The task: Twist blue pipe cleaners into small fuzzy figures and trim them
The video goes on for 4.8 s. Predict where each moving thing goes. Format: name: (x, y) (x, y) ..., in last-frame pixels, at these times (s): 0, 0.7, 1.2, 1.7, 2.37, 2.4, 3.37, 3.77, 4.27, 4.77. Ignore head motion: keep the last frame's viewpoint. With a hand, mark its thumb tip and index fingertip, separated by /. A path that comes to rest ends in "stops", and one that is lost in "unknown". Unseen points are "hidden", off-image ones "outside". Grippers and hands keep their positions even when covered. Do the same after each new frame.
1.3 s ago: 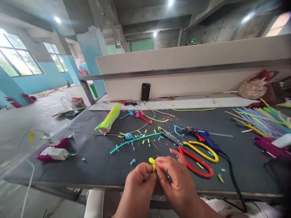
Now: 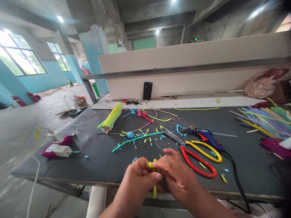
neon yellow pipe cleaner: (152, 165) (159, 164) (159, 169) (149, 180) (144, 185) (145, 188) (143, 192) (143, 195) (155, 210) (147, 193)
left hand: (163, 175)/(152, 176) (150, 162)/(154, 170) (115, 170)/(118, 173) (151, 184)/(150, 178) (139, 188)/(143, 194) (140, 190)/(143, 195) (136, 214)/(135, 216) (144, 201)/(137, 203) outside unknown
right hand: (162, 169)/(153, 169) (164, 167)/(161, 160) (165, 169)/(162, 163) (152, 181)/(154, 178) (148, 186)/(149, 185) (147, 188)/(148, 186) (142, 197)/(150, 215) (149, 169)/(143, 184) outside/(152, 215) (146, 202)/(147, 194)

